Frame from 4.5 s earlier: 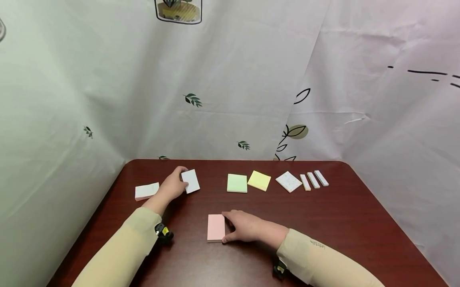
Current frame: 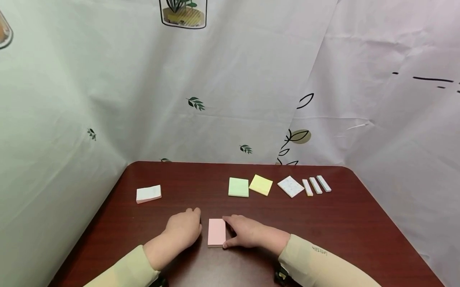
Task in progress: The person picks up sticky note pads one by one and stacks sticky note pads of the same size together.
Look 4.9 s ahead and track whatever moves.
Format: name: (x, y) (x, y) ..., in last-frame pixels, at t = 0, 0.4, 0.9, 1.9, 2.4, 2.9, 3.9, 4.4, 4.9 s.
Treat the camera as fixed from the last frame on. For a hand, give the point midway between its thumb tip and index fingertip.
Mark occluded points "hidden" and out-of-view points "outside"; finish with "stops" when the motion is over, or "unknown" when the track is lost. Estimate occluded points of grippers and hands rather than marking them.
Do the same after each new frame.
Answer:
blue sticky note pad with white back: (196, 227) (193, 223) (190, 219) (195, 231) (196, 232) (196, 232) (193, 231) (200, 224) (211, 229)
left hand: (192, 224) (186, 216) (184, 216) (191, 227) (191, 228) (190, 233) (185, 228) (193, 220) (205, 226)

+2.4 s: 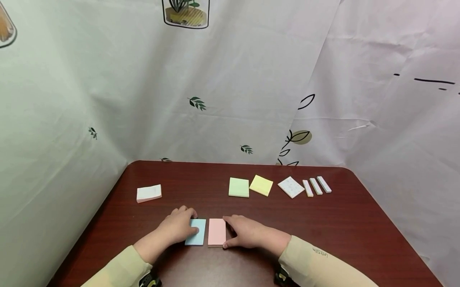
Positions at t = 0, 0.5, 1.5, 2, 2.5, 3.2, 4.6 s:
blue sticky note pad with white back: (196, 232) (196, 232) (194, 231) (200, 224) (212, 229) (214, 231) (216, 231)
left hand: (192, 228) (191, 233) (186, 227) (194, 220) (205, 226) (207, 228) (210, 229)

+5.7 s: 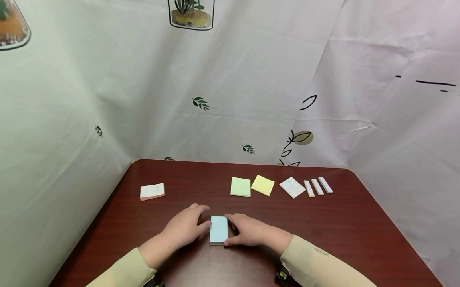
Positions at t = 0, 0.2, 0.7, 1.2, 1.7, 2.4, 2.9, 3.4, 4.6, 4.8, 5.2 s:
pink sticky note pad with white back: (152, 191) (152, 191) (152, 191) (152, 191) (153, 191) (154, 191) (152, 195) (154, 199) (194, 228) stops
left hand: (206, 219) (202, 220) (194, 224) (175, 206) (154, 192) (149, 191) (143, 192) (144, 197) (187, 226) stops

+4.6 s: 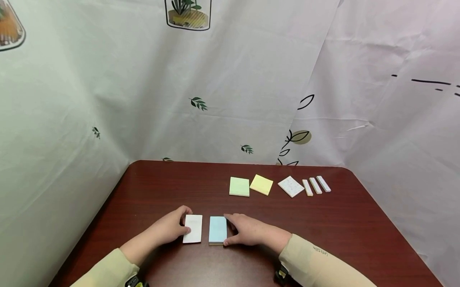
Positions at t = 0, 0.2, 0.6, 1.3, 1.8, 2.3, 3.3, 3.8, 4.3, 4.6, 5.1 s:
pink sticky note pad with white back: (193, 229) (192, 230) (192, 230) (194, 229) (198, 226) (200, 224) (192, 224) (188, 224) (189, 220) (195, 222) (197, 228)
left hand: (186, 226) (186, 227) (186, 227) (192, 223) (195, 224) (195, 223) (188, 219) (185, 219) (184, 213) (189, 217) (190, 224)

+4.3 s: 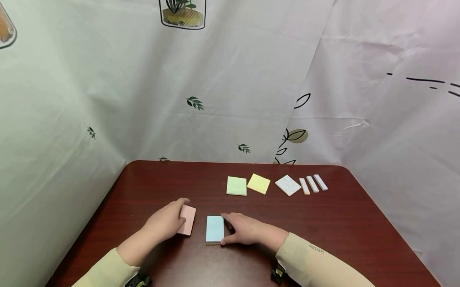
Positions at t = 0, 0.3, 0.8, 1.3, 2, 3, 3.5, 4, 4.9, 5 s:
pink sticky note pad with white back: (185, 220) (191, 222) (193, 228) (192, 228) (192, 228) (194, 224) (207, 223) (212, 227) stops
left hand: (181, 213) (185, 217) (187, 224) (185, 226) (185, 230) (186, 221) (199, 219) (204, 224) stops

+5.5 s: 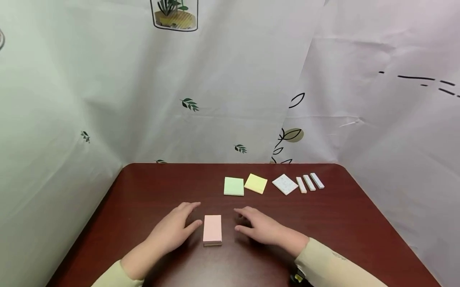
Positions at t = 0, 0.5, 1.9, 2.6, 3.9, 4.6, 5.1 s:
green square sticky note pad: (234, 187) (234, 187) (234, 186) (233, 185) (244, 220) (245, 226) (245, 221)
left hand: (197, 215) (194, 226) (190, 237) (187, 233) unknown
right hand: (232, 221) (273, 223) (232, 184) (229, 191) (243, 228) (244, 234) (243, 230)

